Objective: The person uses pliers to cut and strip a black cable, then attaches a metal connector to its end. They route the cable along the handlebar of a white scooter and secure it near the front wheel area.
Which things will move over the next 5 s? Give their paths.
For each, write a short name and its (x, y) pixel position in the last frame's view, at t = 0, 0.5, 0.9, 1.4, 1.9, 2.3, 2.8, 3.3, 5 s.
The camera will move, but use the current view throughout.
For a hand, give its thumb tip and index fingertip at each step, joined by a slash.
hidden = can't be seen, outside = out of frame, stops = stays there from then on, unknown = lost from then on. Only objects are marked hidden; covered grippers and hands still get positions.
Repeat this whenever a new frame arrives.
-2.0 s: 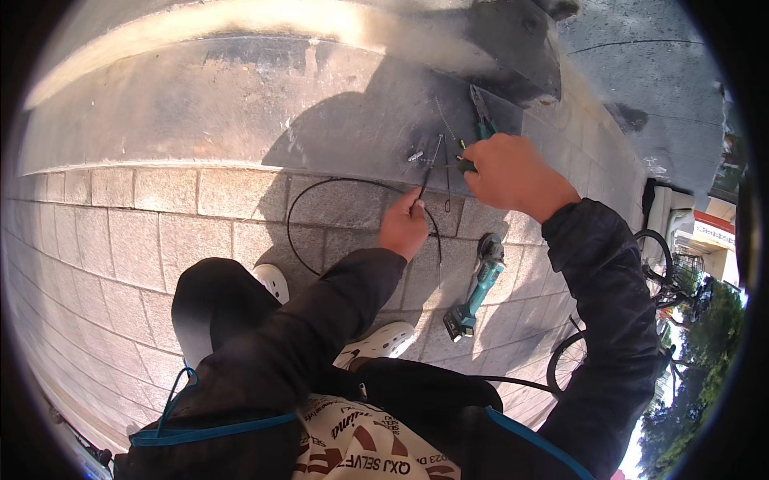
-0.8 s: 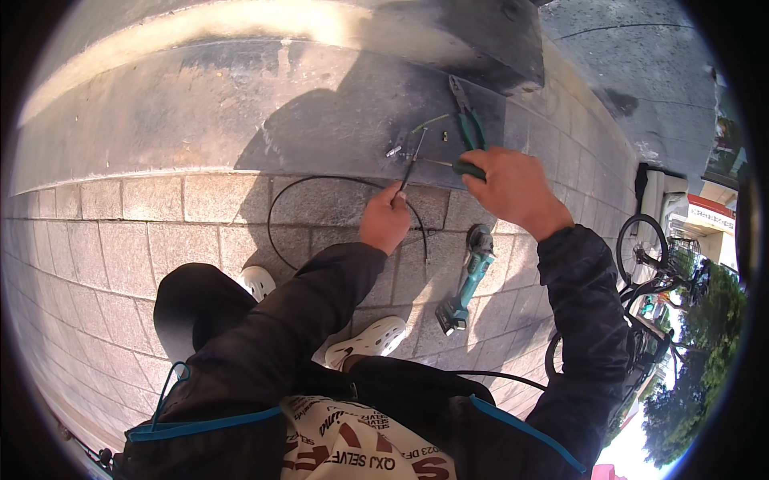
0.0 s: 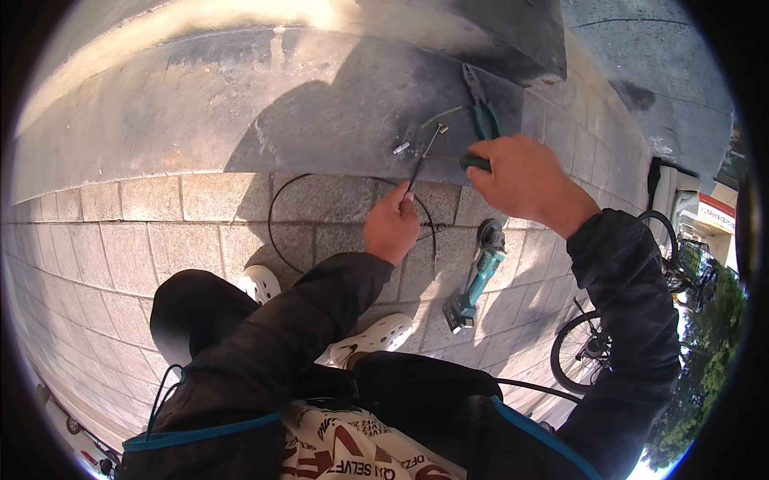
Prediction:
black cable: (274, 199) (273, 197) (276, 192) (319, 206) (352, 227) (362, 238) (403, 266) (403, 262) (373, 272)
green-handled screwdriver: (467, 160) (472, 171) (493, 187) (482, 205) (511, 221) (509, 226) (413, 218) (358, 341) (358, 341)
left hand: (409, 196)/(409, 183) (409, 195)/(407, 181) (406, 188)/(410, 178) (425, 223)/(437, 218) (421, 264)/(432, 264) (420, 278)/(430, 279) (433, 302)/(439, 308) (434, 312)/(437, 319) (430, 297)/(430, 309)
right hand: (479, 170)/(481, 155) (479, 171)/(484, 176) (492, 195)/(492, 188) (457, 192)/(449, 182) (486, 201)/(476, 195) (477, 211)/(474, 196) (408, 233)/(409, 221) (516, 238)/(498, 217) (464, 237)/(463, 224)

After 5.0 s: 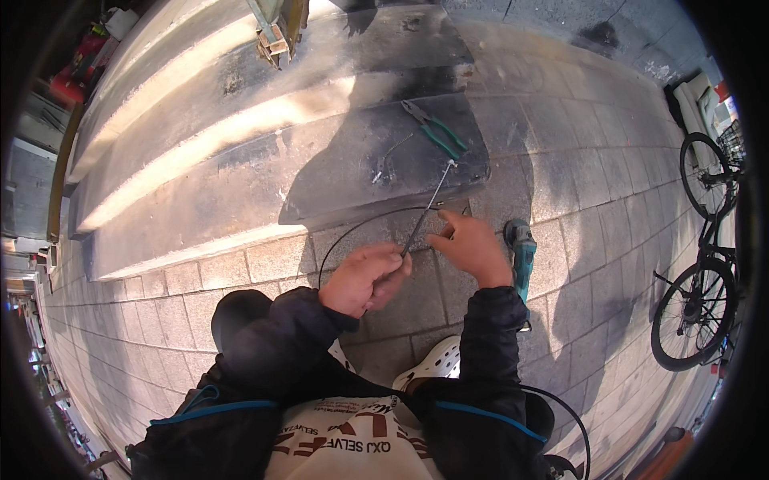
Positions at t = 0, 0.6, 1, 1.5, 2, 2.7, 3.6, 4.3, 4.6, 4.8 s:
black cable: (339, 240) (337, 238) (325, 236) (313, 241) (319, 247) (400, 311) (428, 341) (426, 330) stops
small silver metal connector: (377, 176) (377, 176) (377, 176) (377, 176) (377, 176) (377, 176) (415, 217) (416, 233) stops
left hand: (396, 257)/(404, 270) (407, 263)/(419, 276) (414, 267)/(423, 267) (411, 267)/(419, 259) (412, 267)/(426, 265) (384, 205)/(374, 201) (410, 225)/(425, 209) (400, 223)/(412, 225) (399, 225)/(410, 228) (397, 229)/(409, 231)
right hand: (442, 219)/(441, 212) (446, 199)/(433, 202) (451, 202)/(437, 205) (435, 226)/(427, 221) (435, 213)/(423, 213) (475, 187)/(453, 178) (478, 248)/(468, 247) (448, 260)/(445, 253) (442, 262)/(438, 255) (440, 262)/(435, 255)

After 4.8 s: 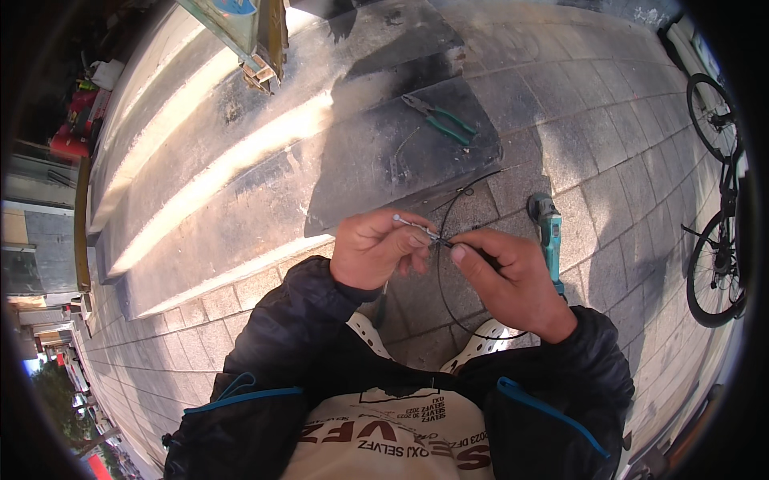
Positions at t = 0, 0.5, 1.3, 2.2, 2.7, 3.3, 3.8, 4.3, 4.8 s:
black cable: (454, 319) (454, 320) (449, 328) (444, 340) (460, 359) (429, 346) (434, 358) (415, 362) (400, 359)
small silver metal connector: (433, 235) (434, 237) (434, 231) (433, 225) (419, 219) (419, 215) (418, 225) (436, 259) (433, 273)
left hand: (416, 230)/(428, 229) (421, 235)/(429, 234) (423, 236)/(437, 229) (430, 234)/(442, 226) (430, 232)/(442, 228) (427, 235)/(449, 228) (433, 240)/(451, 243) (437, 252)/(458, 265) (436, 266)/(451, 279)
right hand: (461, 257)/(456, 251) (459, 256)/(454, 252) (459, 249)/(452, 239) (456, 238)/(445, 252) (450, 246)/(447, 261) (443, 248)/(435, 263) (457, 234)/(457, 249) (457, 215)/(449, 230) (462, 220)/(459, 226)

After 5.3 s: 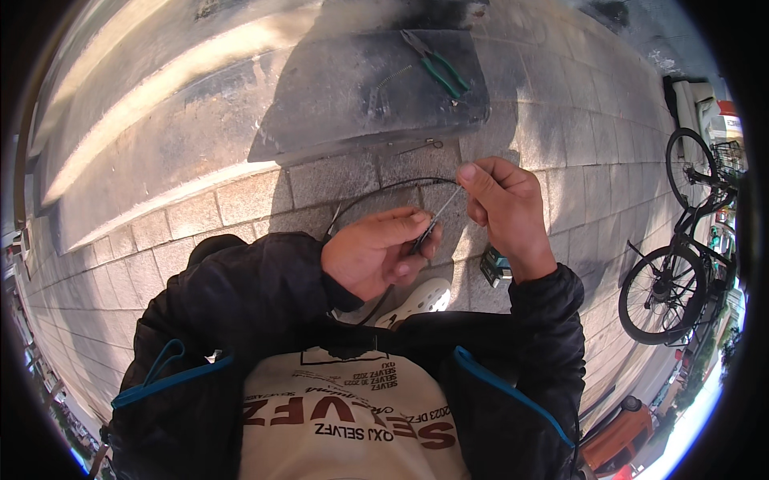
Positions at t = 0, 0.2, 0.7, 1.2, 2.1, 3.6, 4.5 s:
black cable: (364, 319) (365, 318) (381, 299) (390, 305) (364, 204) (390, 274) (401, 274)
green-handled pliers: (434, 61) (434, 61) (434, 61) (434, 61) (434, 61) (359, 141) (366, 146)
small silver metal connector: (429, 227) (428, 227) (408, 219) (407, 180) (343, 147) (340, 134) (349, 138)
left hand: (421, 214)/(433, 236) (420, 214)/(431, 236) (405, 208)/(415, 223) (399, 157)/(414, 172) (344, 156)/(348, 161) (334, 143)/(334, 150) (343, 145)/(346, 147)
right hand: (465, 168)/(460, 180) (462, 172)/(458, 180) (448, 192)/(440, 202) (406, 238)/(409, 243) (441, 106)/(452, 94) (370, 167)/(386, 160) (394, 162)/(406, 146)

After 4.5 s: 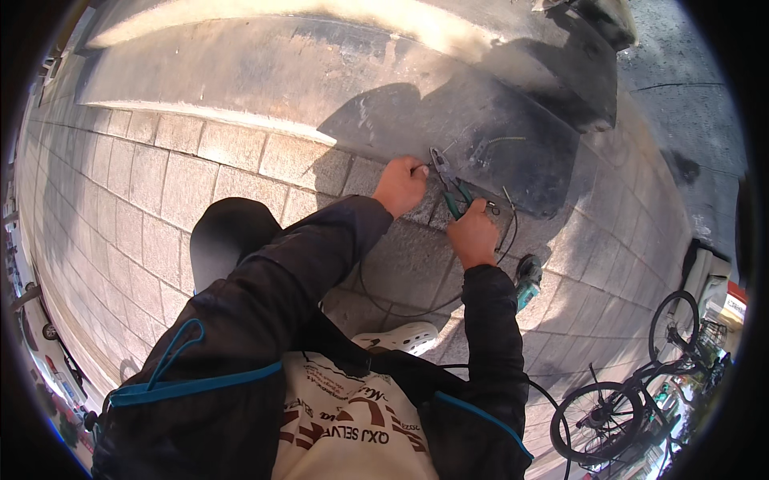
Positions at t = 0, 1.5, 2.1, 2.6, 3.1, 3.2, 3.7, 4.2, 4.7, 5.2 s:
black cable: (415, 313) (412, 310) (426, 317) (430, 318) (421, 326) (421, 327) (419, 314) (418, 314) (402, 320) (405, 312)
green-handled pliers: (449, 186) (469, 214) (489, 227) (500, 233) (495, 244) (499, 242) (493, 253) (491, 253) (480, 257) (485, 266)
small silver metal connector: (433, 166) (464, 170) (495, 194) (513, 207) (508, 213) (505, 207) (496, 220) (496, 218) (489, 222) (484, 229)
left hand: (424, 169)/(423, 171) (449, 181)/(450, 174) (476, 202)/(476, 201) (489, 212)/(492, 210) (491, 218)/(491, 218) (489, 215)/(490, 216) (480, 223)/(480, 216) (479, 223)/(477, 217) (469, 226)/(469, 230) (466, 230)/(470, 227)
right hand: (458, 210)/(477, 202) (469, 242)/(472, 222) (480, 241)/(487, 223) (480, 241)/(487, 234) (482, 255)/(485, 252) (492, 259)/(494, 251) (486, 277)/(485, 288) (472, 277)/(479, 285) (465, 281)/(465, 276) (476, 293)/(470, 297)

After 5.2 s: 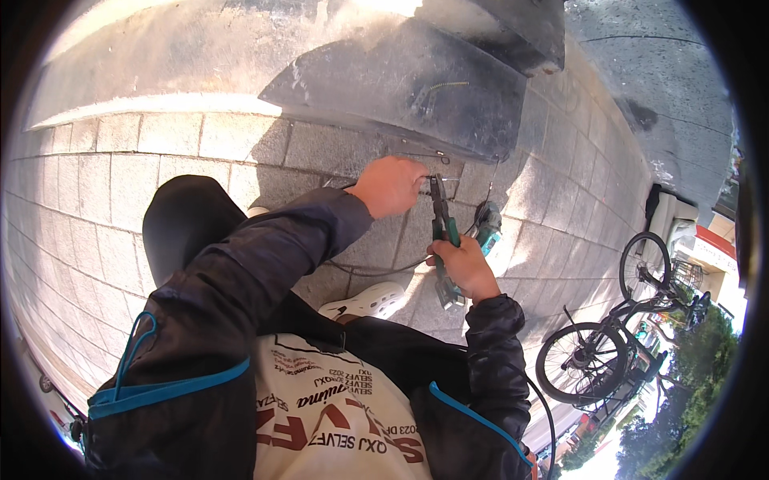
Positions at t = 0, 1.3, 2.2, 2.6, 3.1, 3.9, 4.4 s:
black cable: (367, 274) (350, 186) (320, 158) (330, 158) (299, 172) (389, 264) (393, 257)
green-handled pliers: (442, 215) (490, 192) (403, 160) (413, 152) (443, 167) (466, 212) (462, 218)
small silver metal connector: (437, 178) (500, 151) (395, 114) (414, 110) (456, 133) (471, 165) (470, 167)
left hand: (419, 180)/(422, 178) (476, 225)/(476, 199) (449, 172)/(446, 180) (449, 169)/(440, 183) (467, 190)/(455, 193) (442, 183)/(456, 157) (430, 193)/(450, 166)
right hand: (438, 244)/(432, 250) (471, 205)/(484, 197) (403, 239)/(434, 222) (401, 239)/(427, 237) (414, 219)/(431, 199) (458, 260)/(450, 245) (453, 257)/(451, 254)

